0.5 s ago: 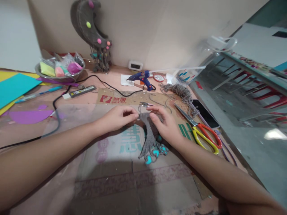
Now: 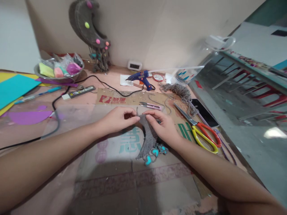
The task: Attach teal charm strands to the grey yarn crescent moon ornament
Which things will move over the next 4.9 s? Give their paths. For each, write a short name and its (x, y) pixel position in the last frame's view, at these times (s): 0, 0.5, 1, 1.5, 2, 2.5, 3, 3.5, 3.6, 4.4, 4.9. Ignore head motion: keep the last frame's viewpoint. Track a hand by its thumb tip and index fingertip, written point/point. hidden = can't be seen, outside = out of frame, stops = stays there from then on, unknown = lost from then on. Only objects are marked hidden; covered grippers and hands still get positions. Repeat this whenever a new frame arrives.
left hand: (140, 119)/(135, 123) (134, 100)/(135, 108) (130, 101)/(127, 109) (135, 108)/(130, 111) (136, 109)/(135, 114) (140, 112)/(136, 116) (139, 110)/(137, 117) (138, 117)/(137, 119) (138, 117)/(136, 119) (124, 94)/(124, 95) (121, 92)/(121, 101)

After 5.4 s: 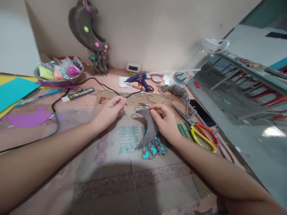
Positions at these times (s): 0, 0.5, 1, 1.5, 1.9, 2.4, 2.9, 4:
grey yarn crescent moon ornament with teal charms: (150, 131) (155, 127) (152, 129) (152, 129) (152, 129) (159, 125) (153, 128) (151, 132)
left hand: (127, 98)/(125, 105) (120, 93)/(118, 97) (138, 113)/(137, 117) (132, 106)/(132, 106) (137, 120)/(136, 122) (133, 116)/(134, 118) (130, 113)/(131, 118) (136, 113)/(135, 114)
right hand: (151, 111)/(149, 109) (157, 106)/(156, 105) (153, 109)/(152, 108) (152, 109)/(151, 108) (153, 109)/(153, 107) (161, 103)/(159, 101) (154, 109)/(150, 107) (152, 112)/(148, 109)

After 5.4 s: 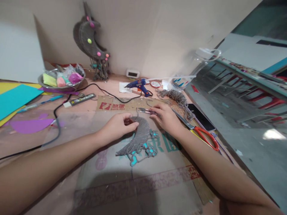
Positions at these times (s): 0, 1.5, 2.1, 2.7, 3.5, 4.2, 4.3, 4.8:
grey yarn crescent moon ornament with teal charms: (140, 137) (139, 142) (138, 143) (138, 142) (140, 139) stops
small metal thread snips: (148, 111) (140, 122) (140, 123) (141, 123) (147, 119) (143, 120) stops
right hand: (151, 115)/(149, 109) (146, 125)/(141, 114) (145, 125)/(142, 117) (145, 125)/(142, 118) (151, 122)/(146, 114) (148, 122)/(145, 117) stops

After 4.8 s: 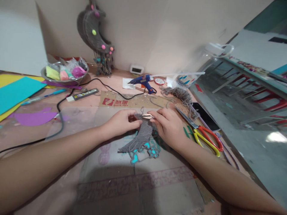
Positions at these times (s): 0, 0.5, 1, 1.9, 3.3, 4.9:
grey yarn crescent moon ornament with teal charms: (143, 135) (143, 135) (143, 135) (143, 135) (146, 135) (149, 138)
small metal thread snips: (148, 116) (148, 116) (151, 115) (147, 117) (159, 121) (160, 122)
left hand: (142, 123)/(140, 124) (142, 122)/(140, 124) (142, 122)/(140, 124) (142, 123)/(140, 125) (145, 122)/(142, 124) (118, 93)/(122, 105)
right hand: (152, 120)/(149, 114) (152, 120)/(149, 113) (153, 119)/(149, 112) (151, 120)/(148, 113) (148, 120)/(151, 125) (150, 121)/(156, 128)

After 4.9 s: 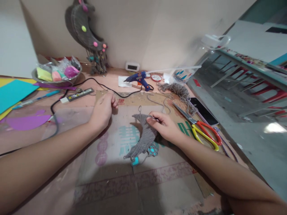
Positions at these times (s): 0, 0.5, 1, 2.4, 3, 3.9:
small metal thread snips: (157, 119) (157, 119) (156, 120) (156, 120) (155, 108) (147, 115)
left hand: (113, 92)/(117, 104) (135, 108)/(136, 114) (131, 106)/(131, 111) (135, 112)/(135, 119) (137, 115)/(135, 121) (137, 116)/(135, 122)
right hand: (146, 119)/(153, 126) (147, 119)/(152, 125) (146, 120)/(152, 126) (146, 120)/(151, 126) (153, 112)/(151, 107) (147, 118)/(148, 112)

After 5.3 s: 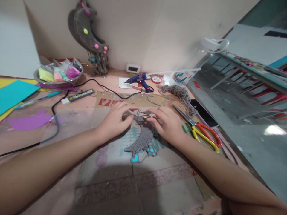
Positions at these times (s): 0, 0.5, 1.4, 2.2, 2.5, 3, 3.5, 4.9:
grey yarn crescent moon ornament with teal charms: (144, 136) (145, 137) (144, 134) (142, 116) (143, 110) (147, 106) (155, 102) (165, 149)
small metal thread snips: (148, 115) (147, 115) (158, 107) hidden hidden hidden hidden hidden
left hand: (134, 116)/(138, 111) (130, 106)/(129, 114) (135, 119)/(133, 118) (114, 132)/(113, 116) (120, 143)/(121, 124) (109, 164)/(118, 140) (128, 94)/(125, 101) (152, 111)/(149, 113)
right hand: (148, 120)/(148, 112) (148, 118)/(148, 111) (144, 123)/(149, 120) (146, 106)/(147, 101) (148, 101)/(149, 98) (152, 99)/(154, 96) (164, 87)/(167, 84) (164, 107)/(156, 106)

